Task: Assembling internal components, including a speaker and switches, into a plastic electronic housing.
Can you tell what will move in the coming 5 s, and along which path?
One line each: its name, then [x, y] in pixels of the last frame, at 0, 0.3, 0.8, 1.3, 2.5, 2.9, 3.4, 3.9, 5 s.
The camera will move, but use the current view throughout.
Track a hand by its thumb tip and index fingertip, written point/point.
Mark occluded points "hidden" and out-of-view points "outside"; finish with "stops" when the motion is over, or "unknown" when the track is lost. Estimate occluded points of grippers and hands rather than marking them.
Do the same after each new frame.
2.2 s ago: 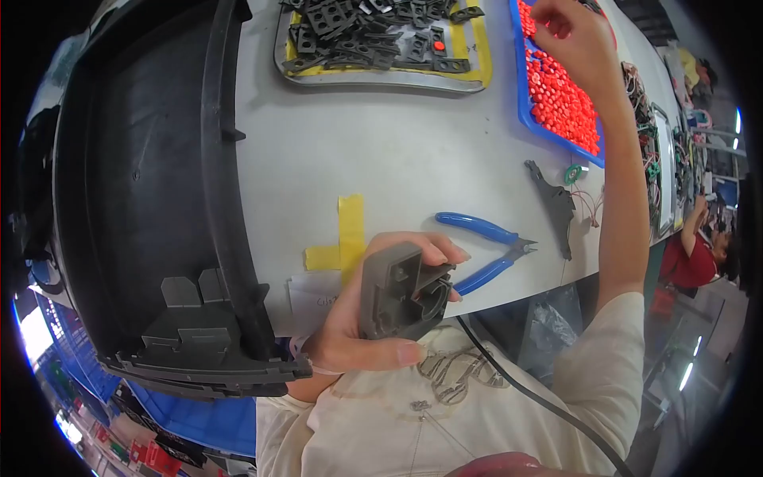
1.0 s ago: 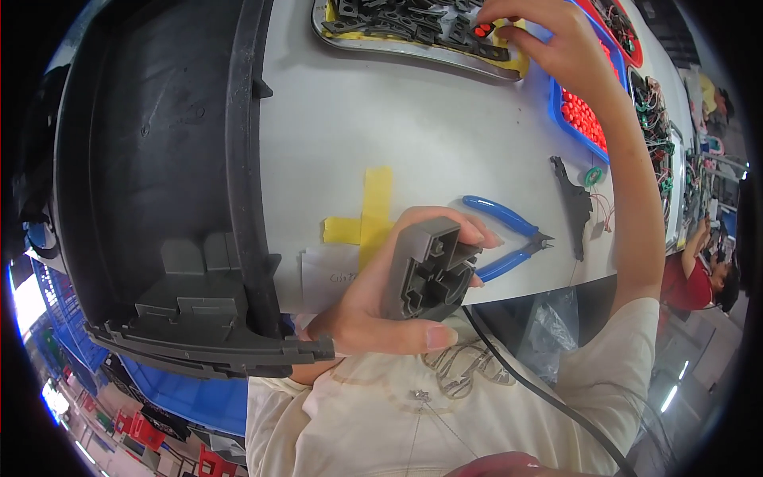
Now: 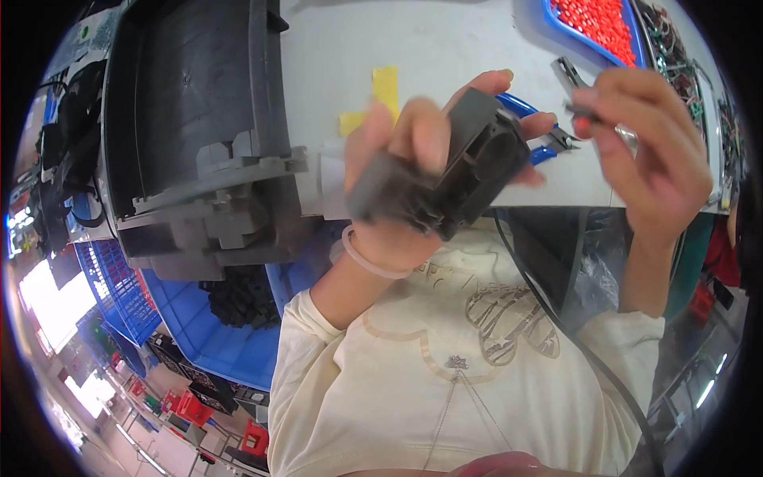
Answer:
dark grey plastic housing: [447, 167] [440, 183] [461, 238] [463, 279] [456, 288] [477, 289] [463, 267] [433, 250] [430, 241]
small red button: hidden hidden hidden hidden hidden hidden [500, 233] [469, 218] [470, 215]
small grey plate with red button: [583, 120] [559, 211] [536, 237] [490, 228] [504, 245] [498, 249] [489, 229] [460, 220] [462, 219]
wired green speaker assembly with circuit board and grey strip: [572, 78] [572, 78] [572, 78] [572, 78] [572, 78] [572, 78] [572, 78] [572, 78] [627, 96]
left hand: [346, 96]/[422, 170] [409, 136]/[486, 85] [460, 276]/[427, 73] [472, 334]/[479, 225] [473, 328]/[503, 241] [483, 353]/[503, 251] [474, 300]/[459, 196] [450, 285]/[406, 181] [447, 280]/[411, 164]
right hand: [606, 122]/[592, 91] [572, 227]/[572, 197] [543, 259]/[558, 242] [518, 244]/[520, 237] [517, 295]/[537, 209] [511, 264]/[516, 212] [638, 139]/[643, 120] [667, 153]/[666, 133] [683, 120]/[671, 97]

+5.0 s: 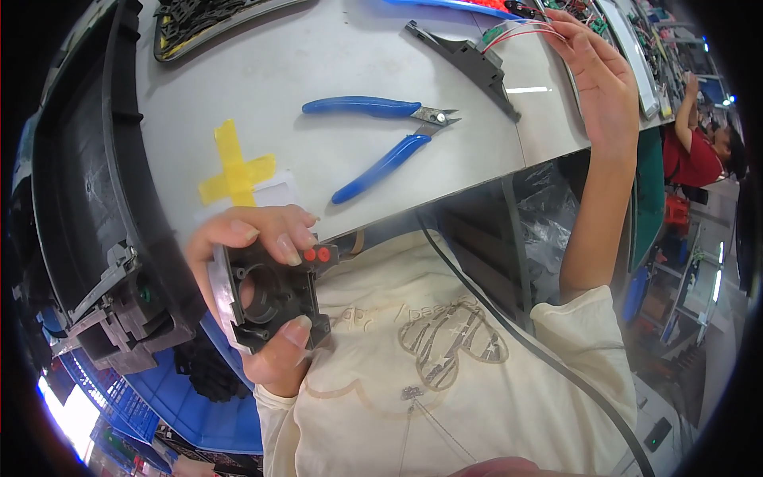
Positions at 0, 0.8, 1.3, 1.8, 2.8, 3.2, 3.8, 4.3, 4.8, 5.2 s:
dark grey plastic housing: [272, 296] [267, 300] [376, 264] [371, 285] [355, 301] [347, 298] [354, 322] [365, 305] [381, 287] [377, 281]
small red button: [310, 254] [312, 272] [420, 290] hidden hidden hidden hidden hidden hidden hidden
small grey plate with red button: [325, 254] [327, 274] [440, 293] hidden hidden hidden hidden hidden hidden hidden
wired green speaker assembly with circuit board and grey strip: [494, 37] [539, 77] [536, 93] [264, 118] [309, 279] [326, 297] [327, 369] [318, 363] [326, 348] [323, 340]
left hand: [309, 330]/[231, 224] [289, 351]/[234, 226] [382, 333]/[403, 141] [306, 430]/[301, 74] [396, 442]/[240, 216] [409, 424]/[308, 239] [377, 430]/[281, 294] [382, 421]/[295, 275] [391, 413]/[348, 252] [385, 399]/[326, 226]
right hand: [584, 40]/[561, 22] [609, 85]/[595, 72] unknown

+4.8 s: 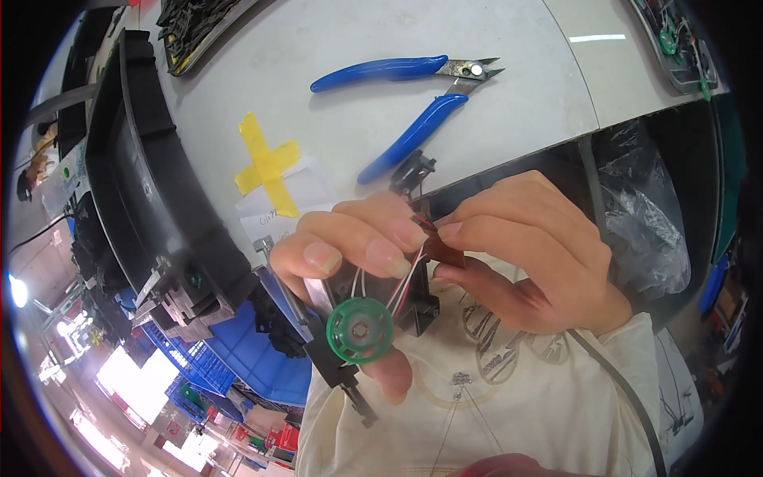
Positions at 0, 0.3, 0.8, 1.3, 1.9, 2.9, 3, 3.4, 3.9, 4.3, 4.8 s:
dark grey plastic housing: [381, 290] [378, 283] [355, 274] [345, 287] [351, 290] [334, 313] [334, 310] [337, 303] [340, 296] [350, 326] [338, 332]
wired green speaker assembly with circuit board and grey strip: [360, 330] [357, 321] [337, 302] [354, 318] [348, 323] [369, 333] [369, 331] [377, 331] [347, 331] [355, 353] [293, 357]
left hand: [391, 413]/[314, 265] [391, 396]/[287, 240] [340, 400]/[281, 216] [374, 411]/[268, 236] [385, 406]/[267, 256] [387, 415]/[301, 283] [392, 413]/[312, 284] [375, 412]/[292, 277] [359, 408]/[250, 252] [378, 420]/[291, 314] [315, 430]/[243, 319]

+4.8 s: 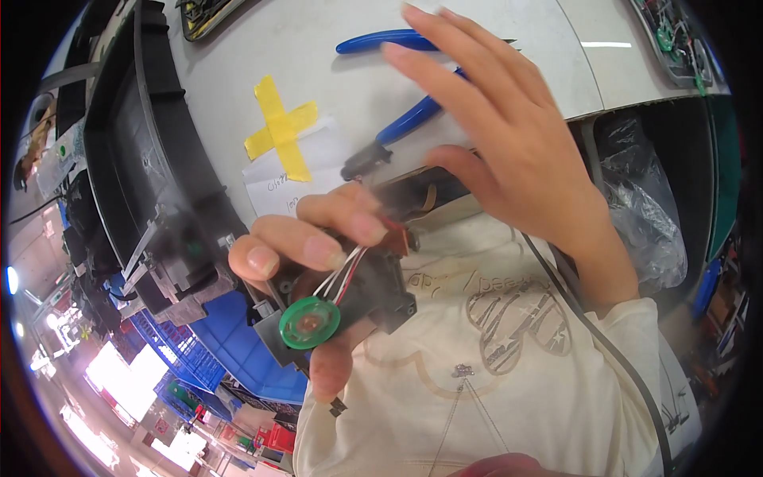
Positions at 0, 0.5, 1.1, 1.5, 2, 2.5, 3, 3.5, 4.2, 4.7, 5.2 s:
dark grey plastic housing: [364, 292] [339, 299] [347, 292] [333, 297] [341, 290] [341, 290] [338, 282] [334, 284] [334, 279] stops
wired green speaker assembly with circuit board and grey strip: [310, 322] [275, 338] [287, 321] [283, 323] [290, 316] [291, 312] [295, 306] [293, 302] [293, 297] [301, 292] [326, 265]
blue-handled cutters: [411, 74] [442, 66] [456, 50] [509, 54] [579, 72] [589, 87] [504, 123] [488, 135] [474, 88] [458, 80] [458, 80]
left hand: [328, 415]/[257, 270] [297, 422]/[229, 288] [296, 398]/[224, 254] [294, 395]/[226, 259] [302, 389]/[241, 255] [301, 385]/[247, 246] [305, 375]/[251, 238] [302, 372]/[247, 233] [299, 372]/[249, 228] [309, 384]/[277, 221] [291, 356]/[299, 192]
right hand: [455, 131]/[423, 66] [426, 104]/[406, 86] [500, 140]/[478, 97] [533, 108]/[539, 26] [653, 120]/[534, 50] [664, 161]/[522, 72] [535, 177]/[537, 71] [530, 157]/[534, 90] [518, 128]/[494, 58] [482, 250]/[468, 197] [457, 250]/[440, 224]

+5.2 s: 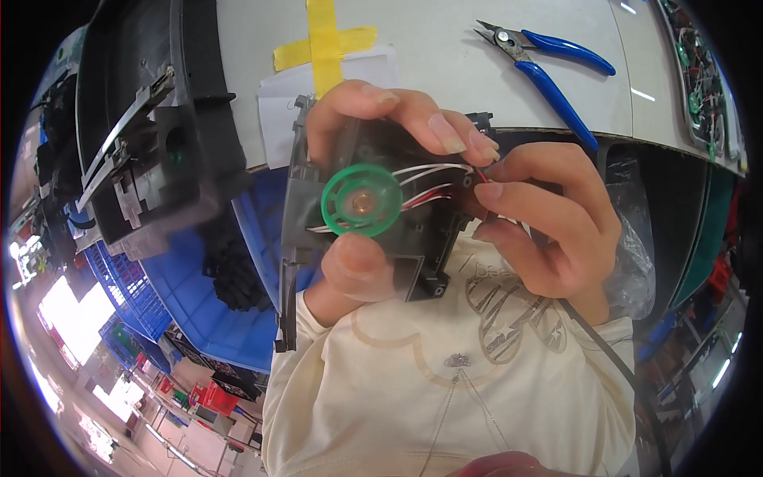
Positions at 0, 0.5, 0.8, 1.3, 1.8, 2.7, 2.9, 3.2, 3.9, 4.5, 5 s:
dark grey plastic housing: [399, 209] [471, 220] [509, 215] [507, 200] [431, 139] [442, 131] [451, 123] [444, 121] [501, 140] [467, 139] [460, 163]
small red button: hidden hidden hidden hidden [337, 102] [352, 106] [356, 93] [374, 90] [418, 86] [378, 88] [366, 68]
small grey plate with red button: hidden hidden hidden [486, 135] [343, 100] [360, 102] [364, 88] [340, 80] [435, 85] [392, 82] [394, 77]
wired green speaker assembly with circuit board and grey strip: [361, 200] [475, 306] [524, 292] [507, 275] [483, 235] [474, 248] [489, 245] [488, 232] [504, 259] [479, 253] [475, 255]
left hand: [297, 316]/[373, 93] [494, 336]/[467, 254] [416, 151]/[416, 125] [480, 171]/[536, 128] [261, 166]/[404, 6] [321, 97]/[412, 21] [282, 111]/[395, 22] [300, 96]/[411, 12] [466, 78]/[464, 35] [421, 96]/[439, 32] [388, 68]/[447, 32]
right hand: [489, 222]/[495, 186] [540, 185]/[514, 122] [565, 157]/[534, 114] [545, 196]/[510, 118] [507, 252]/[509, 200] [574, 192]/[573, 156] [551, 196]/[561, 164] [511, 184]/[522, 175] [553, 193]/[563, 153] [525, 147]/[491, 109] [517, 122]/[473, 95]

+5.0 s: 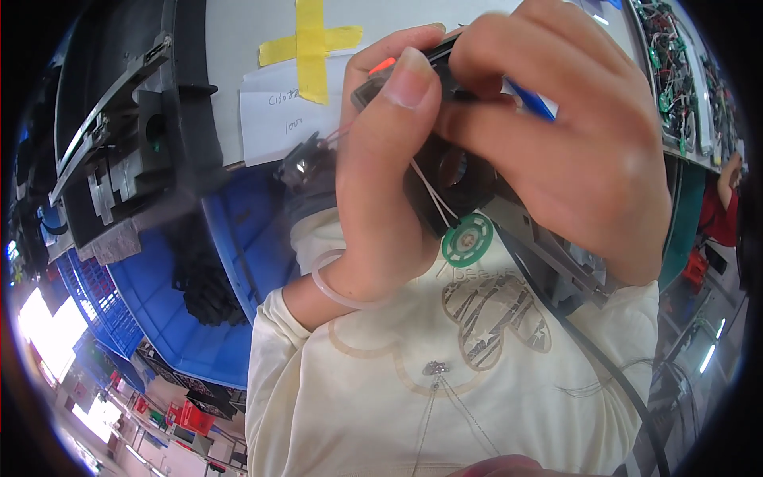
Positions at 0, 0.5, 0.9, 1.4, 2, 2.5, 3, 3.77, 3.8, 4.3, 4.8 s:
dark grey plastic housing: [447, 149] [432, 105] [441, 110] [425, 102] [445, 111] [462, 124] [449, 127] [457, 130] [459, 130] [481, 133] [489, 149]
small red button: [357, 57] [347, 43] [355, 30] [342, 44] [387, 53] [421, 62] [442, 62] [438, 62] [440, 62] [447, 67] [454, 71]
small grey plate with red button: [385, 66] [361, 35] [373, 20] [355, 34] [374, 42] [437, 64] [458, 64] [455, 65] [457, 64] [479, 67] [470, 73]
wired green speaker assembly with circuit board and grey strip: [466, 240] [461, 204] [468, 145] [452, 141] [449, 159] [473, 181] [467, 170] [474, 171] [475, 172] [493, 178] [473, 176]
left hand: [387, 50]/[435, 29] [404, 65]/[391, 5] [381, 82]/[370, 11] [352, 44]/[392, 15] [357, 26]/[456, 16] [517, 202]/[447, 30] [518, 192]/[436, 23] [503, 194]/[452, 40] [504, 194]/[452, 41] [517, 191]/[478, 54] [506, 189]/[480, 90]
right hand: [500, 111]/[462, 83] [519, 268]/[512, 169] [528, 162]/[475, 120] [497, 129]/[461, 76] [454, 132]/[429, 40] [497, 147]/[464, 41] [477, 132]/[469, 94] [531, 158]/[495, 111] [532, 159]/[494, 110] [587, 161]/[515, 104] [594, 137]/[525, 83]

